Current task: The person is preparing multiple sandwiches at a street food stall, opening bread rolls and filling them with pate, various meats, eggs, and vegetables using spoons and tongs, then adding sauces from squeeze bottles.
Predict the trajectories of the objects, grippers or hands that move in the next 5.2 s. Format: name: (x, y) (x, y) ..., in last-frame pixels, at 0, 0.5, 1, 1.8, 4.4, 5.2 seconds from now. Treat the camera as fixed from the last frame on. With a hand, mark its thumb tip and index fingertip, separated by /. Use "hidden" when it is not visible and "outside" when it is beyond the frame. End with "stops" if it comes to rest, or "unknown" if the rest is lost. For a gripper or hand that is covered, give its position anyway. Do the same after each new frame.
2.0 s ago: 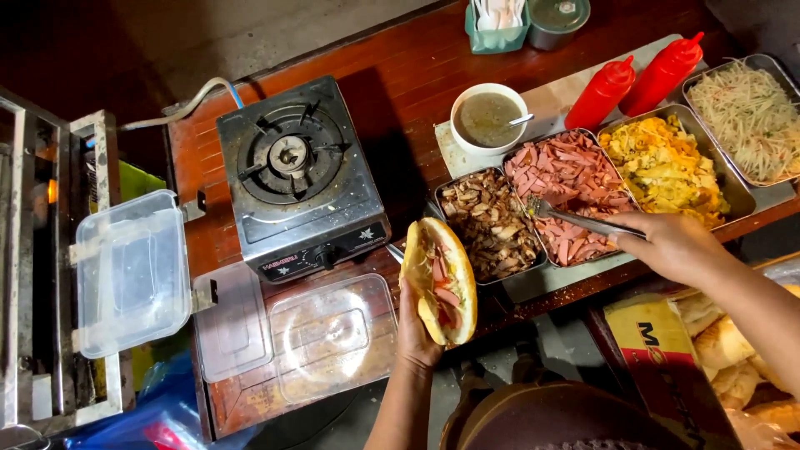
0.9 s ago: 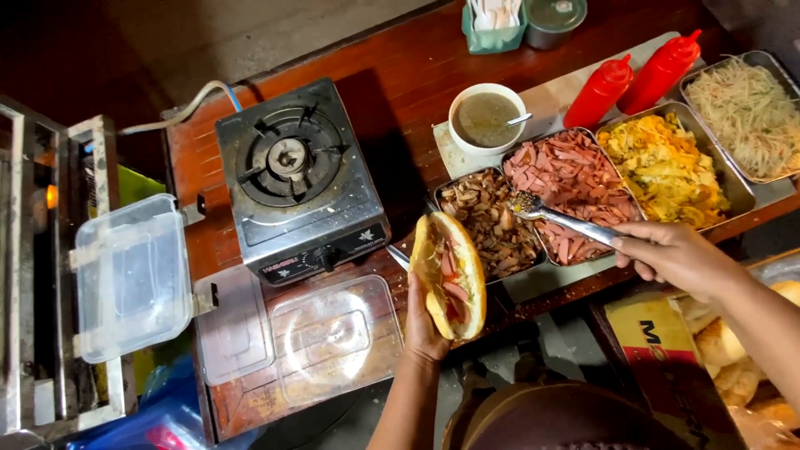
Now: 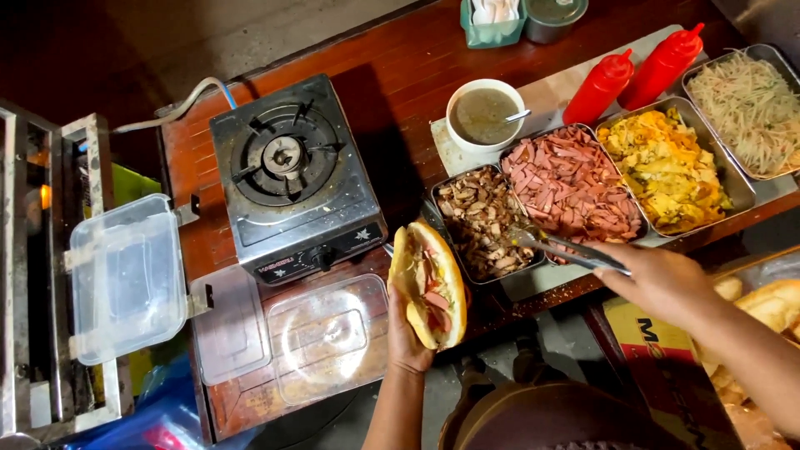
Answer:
metal tongs: (572, 252) (566, 254) (561, 258) (586, 195) (601, 188) (601, 188)
filled baguette sandwich: (429, 285) (444, 274) (445, 271) (426, 284) hidden hidden
split baguette roll: hidden hidden hidden hidden (799, 382) outside
left hand: (392, 286)/(432, 271) (409, 269)/(443, 244) (412, 265)/(446, 231) (381, 278)/(433, 248) (501, 268)/(493, 250) (700, 318)/(683, 272)
right hand: (601, 271)/(594, 243) (630, 277)/(606, 250) (613, 281)/(588, 250) (604, 233)/(609, 206) (779, 364)/(773, 348) outside

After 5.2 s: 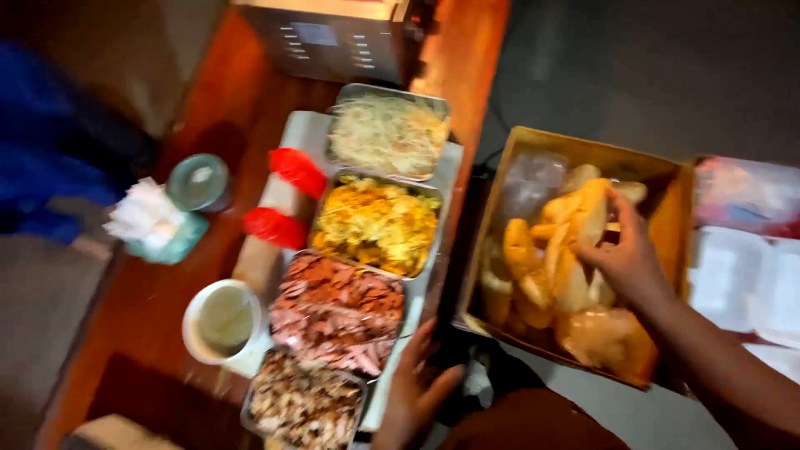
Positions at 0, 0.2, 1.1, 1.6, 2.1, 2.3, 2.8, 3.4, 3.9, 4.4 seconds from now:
split baguette roll: (582, 238) (439, 305) (407, 347) (392, 339) (332, 408) (311, 411) (290, 420) (256, 429) (222, 425) (200, 404)
metal spoon: (247, 296) (247, 296) (247, 296) (247, 296) (247, 296) (247, 296) (247, 296) (256, 304) (242, 297) (225, 296)
left hand: (455, 372)/(430, 325) (470, 354)/(428, 272) (418, 430)/(374, 329) (365, 348)/(361, 343) (293, 401)/(306, 384) (288, 422)/(293, 404) outside/(289, 431) outside/(257, 422) outside/(228, 417) (169, 433)/(196, 397)
right hand: (574, 250)/(602, 194) (438, 315)/(443, 234) (419, 323)/(402, 281) (409, 313)/(394, 274) (372, 429)/(313, 390) (355, 430)/(298, 388) (323, 448)/(283, 380) (252, 309)/(247, 291) (233, 297)/(235, 297) (223, 263)/(223, 262)

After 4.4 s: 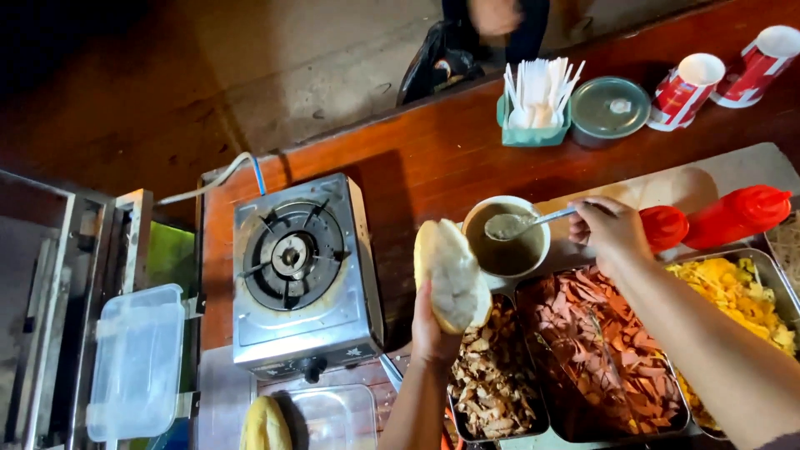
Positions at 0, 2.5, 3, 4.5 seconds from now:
metal tongs: (600, 345) hidden (605, 355) (519, 408)
split baguette roll: (451, 275) (423, 318) (423, 364) (459, 402)
metal spoon: (535, 221) hidden (538, 238) (538, 238)
green holder of plastic spoons: (535, 110) (441, 185) stops
left hand: (426, 271)/(445, 262) (391, 331)/(416, 314) (426, 404)/(402, 364) (429, 410)/(463, 391)
right hand: (577, 204)/(573, 201) (469, 218)/(461, 209) (598, 430)/(612, 367) outside/(541, 422)

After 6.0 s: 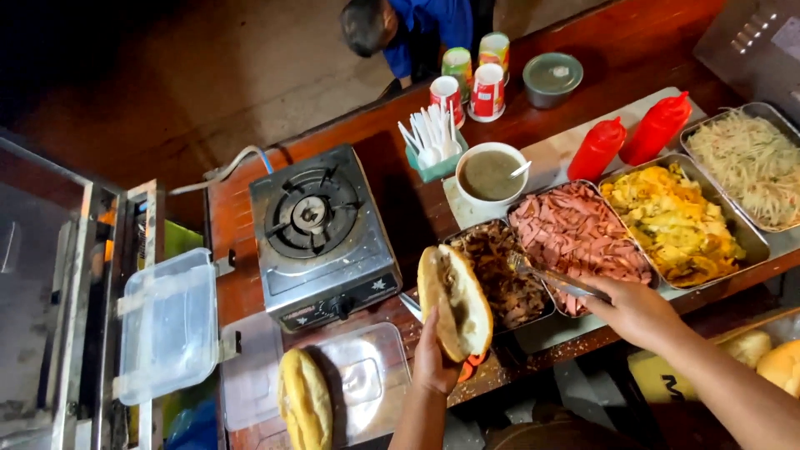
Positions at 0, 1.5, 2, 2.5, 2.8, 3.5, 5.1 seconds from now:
metal tongs: (565, 283) (579, 277) (709, 226) (716, 226) (644, 253) (716, 233) (782, 162)
split baguette roll: (455, 302) (457, 291) (550, 259) (585, 240) (592, 236) (547, 251) hidden
left hand: (436, 308)/(456, 303) (445, 295)/(455, 291) (542, 257)/(540, 257) (571, 230)/(584, 241) (578, 233)/(584, 237) (533, 245)/(536, 253) unknown
right hand: (585, 299)/(582, 276) (621, 302)/(608, 274) (777, 269)/(738, 231) (775, 267)/(752, 252) (683, 283)/(665, 259) (743, 256)/(736, 243) (795, 183)/outside

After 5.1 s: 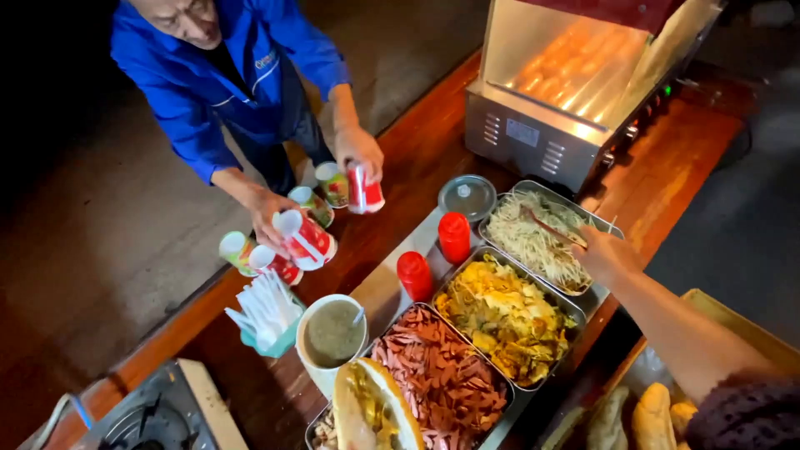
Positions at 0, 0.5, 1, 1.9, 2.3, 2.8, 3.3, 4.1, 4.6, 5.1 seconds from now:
metal tongs: (552, 230) (590, 232) (594, 247) (413, 392) outside outside (424, 444) (497, 388) (471, 360) (470, 377)
split baguette roll: hidden (409, 375) (415, 371) (361, 404) (328, 433) outside outside outside outside outside
right hand: (567, 248)/(581, 233) (607, 249)/(611, 240) (614, 267)/(610, 260) (460, 427)/(438, 383) outside/(399, 446) outside outside/(446, 435) (526, 415)/(516, 379) (476, 374)/(469, 341) (510, 401)/(497, 372)

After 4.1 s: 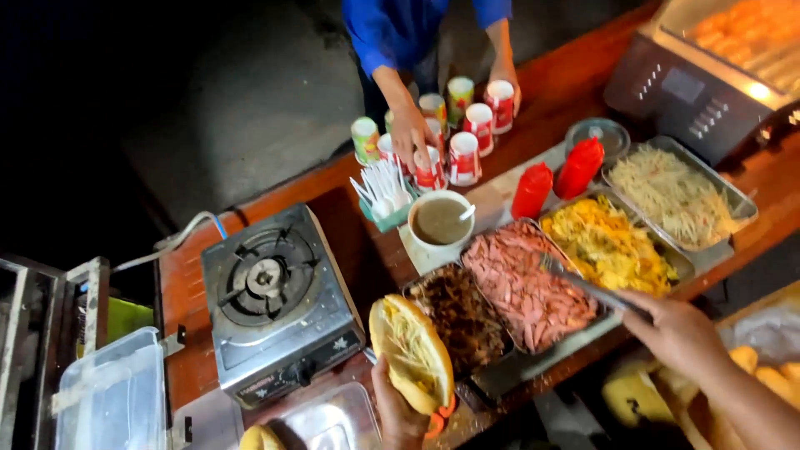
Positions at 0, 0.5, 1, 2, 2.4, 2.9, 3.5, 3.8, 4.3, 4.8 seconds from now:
metal tongs: (595, 290) (570, 266) (571, 275) (559, 268) (562, 279) (538, 338) (524, 328) (512, 373) (536, 357) (543, 356)
split baguette roll: (410, 352) (425, 354) (469, 319) (450, 332) (469, 315) (457, 312) (441, 332) (425, 338) (435, 334) (437, 329)
left hand: (382, 355)/(406, 336) (398, 351)/(423, 337) (452, 312)/(473, 304) (425, 325)/(450, 317) (449, 307)/(471, 298) (432, 311)/(458, 301) (412, 335)/(437, 311) (398, 344)/(419, 319) (414, 340)/(429, 319) (449, 352)/(441, 343)
right hand: (623, 313)/(616, 288) (574, 277)/(572, 251) (610, 298)/(597, 279) (586, 285)/(578, 267) (608, 303)/(589, 280) (579, 349)/(557, 329) (569, 356)/(548, 324) (558, 393)/(534, 367) (590, 379)/(564, 352) (605, 388)/(572, 355)

